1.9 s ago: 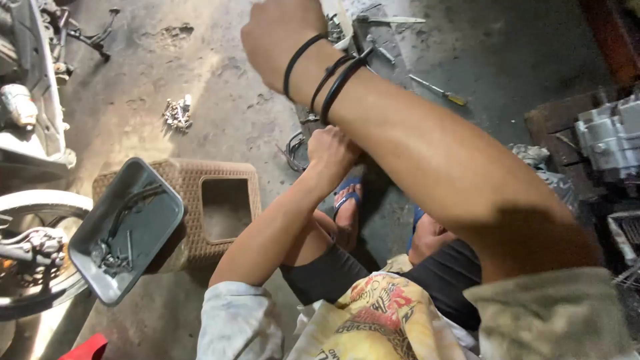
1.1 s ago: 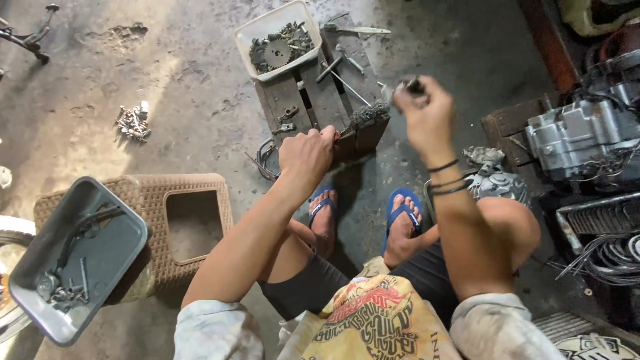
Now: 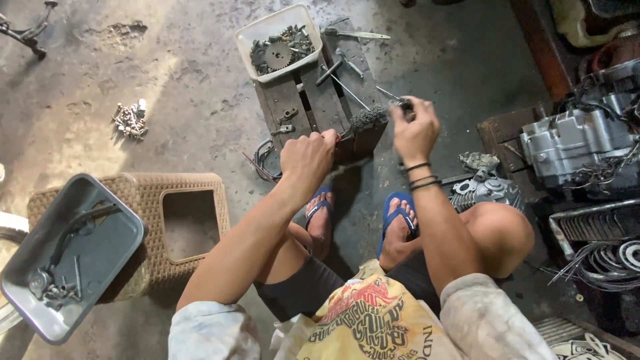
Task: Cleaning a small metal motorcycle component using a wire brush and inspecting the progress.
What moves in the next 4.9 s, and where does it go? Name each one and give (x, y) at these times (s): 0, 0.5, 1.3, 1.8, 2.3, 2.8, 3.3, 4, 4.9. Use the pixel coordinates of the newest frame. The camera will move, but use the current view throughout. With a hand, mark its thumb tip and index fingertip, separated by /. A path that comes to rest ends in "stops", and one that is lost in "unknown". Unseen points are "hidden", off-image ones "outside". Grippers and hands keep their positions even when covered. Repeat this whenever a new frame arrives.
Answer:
small flanged metal motorcycle part: (403, 105) (389, 112) (389, 110) (411, 122) (409, 122) (397, 120) (377, 124) (399, 114) (385, 121)
right hand: (392, 109)/(403, 99) (379, 113)/(387, 105) (379, 114)/(392, 101) (426, 118)/(421, 114) (424, 120)/(415, 120) (407, 123)/(405, 121) (375, 131)/(381, 115) (395, 116)/(404, 110) (378, 127)/(388, 117)

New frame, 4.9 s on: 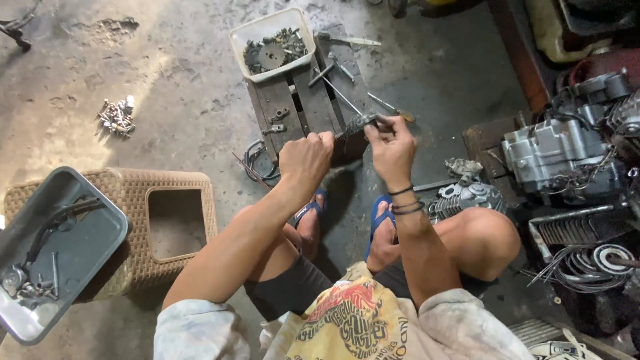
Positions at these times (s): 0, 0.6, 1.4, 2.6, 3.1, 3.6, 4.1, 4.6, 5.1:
small flanged metal motorcycle part: (375, 122) (388, 119) (367, 126) (391, 121) (379, 119) (393, 117) (370, 126) (392, 113) (385, 118)
right hand: (368, 127)/(378, 118) (380, 122)/(390, 116) (364, 129)/(372, 124) (403, 120)/(397, 118) (374, 122)/(383, 111) (386, 118)/(394, 108) (364, 130)/(371, 119) (387, 116)/(393, 107) (377, 124)/(386, 115)

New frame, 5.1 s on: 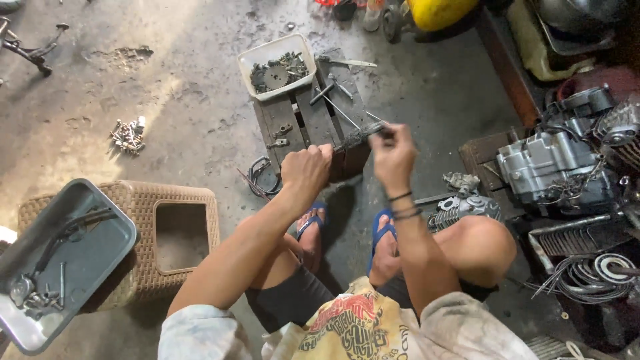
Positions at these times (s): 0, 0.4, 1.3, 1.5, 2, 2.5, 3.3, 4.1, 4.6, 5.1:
small flanged metal motorcycle part: (381, 131) (362, 138) (389, 129) (363, 139) (392, 129) (382, 129) (369, 131) (395, 124) (384, 132) (370, 135)
right hand: (374, 137)/(382, 128) (362, 139)/(369, 128) (383, 132)/(387, 124) (357, 143)/(365, 134) (401, 128)/(399, 129) (389, 133)/(390, 126) (368, 136)/(372, 122) (389, 126)/(396, 117) (379, 135)/(382, 126) (363, 137)/(369, 127)

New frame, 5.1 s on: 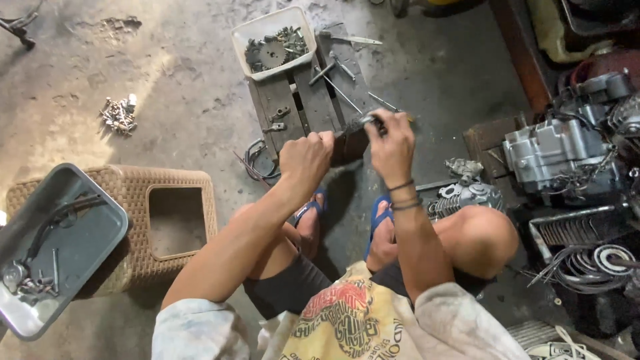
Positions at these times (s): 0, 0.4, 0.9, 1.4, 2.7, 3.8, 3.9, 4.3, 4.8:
small flanged metal motorcycle part: (372, 121) (373, 123) (400, 114) (386, 121) (386, 116) (419, 81) (436, 78) (414, 95) (388, 107)
left hand: (318, 146)/(318, 140) (320, 148)/(320, 141) (318, 150)/(318, 142) (321, 149)/(320, 143) (322, 146)/(319, 140) (321, 144)/(320, 141) (320, 138)/(318, 147) (333, 144)/(318, 140) (334, 136)/(320, 139)
right hand: (365, 123)/(371, 112) (365, 124)/(372, 112) (390, 116)/(397, 105) (376, 125)/(384, 116) (378, 121)/(386, 111) (429, 74)/(431, 69) (454, 73)/(447, 62) (434, 91)/(425, 81) (403, 102)/(394, 90)

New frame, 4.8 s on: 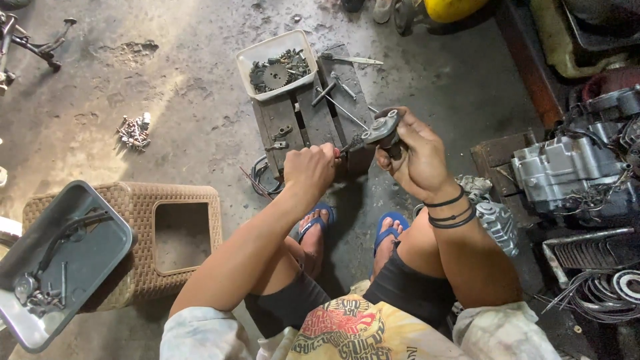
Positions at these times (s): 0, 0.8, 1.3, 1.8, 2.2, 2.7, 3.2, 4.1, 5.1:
wire brush with red handle: (350, 147) (349, 146) (347, 138) (339, 137) (344, 132) stops
small flanged metal motorcycle part: (383, 129) (387, 125) (412, 103) (396, 131) (409, 134) (402, 134) (390, 136) (363, 120) (392, 106)
left hand: (333, 155)/(321, 157) (333, 158)/(321, 154) (319, 148)/(317, 155) (321, 154)/(309, 157) (328, 145)/(317, 146) (323, 144)/(312, 146) (321, 145)/(317, 147) stops
right hand: (397, 124)/(388, 113) (388, 140)/(390, 111) (425, 111)/(422, 88) (397, 136)/(403, 123) (411, 139)/(419, 128) (403, 140)/(410, 127) (394, 139)/(397, 130) (365, 123)/(369, 108) (389, 108)/(392, 94)

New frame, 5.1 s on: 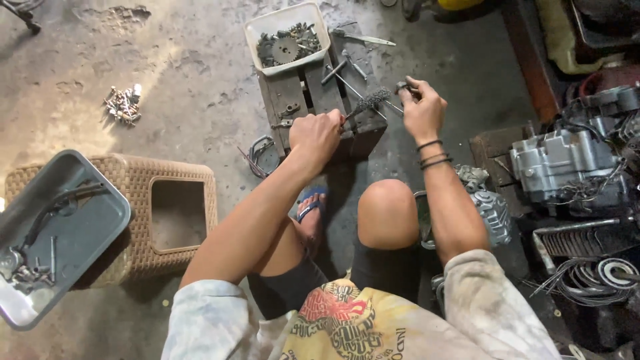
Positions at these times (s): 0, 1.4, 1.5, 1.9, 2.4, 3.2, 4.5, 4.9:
small flanged metal motorcycle part: (406, 89) (401, 92) (375, 104) (383, 102) (407, 93) (379, 105) (407, 104) (389, 102)
right hand: (403, 91)/(407, 77) (392, 95)/(397, 83) (371, 110)/(375, 95) (379, 107)/(385, 94) (399, 95)/(406, 82) (374, 108)/(376, 96) (419, 99)/(412, 101) (396, 102)/(398, 96)

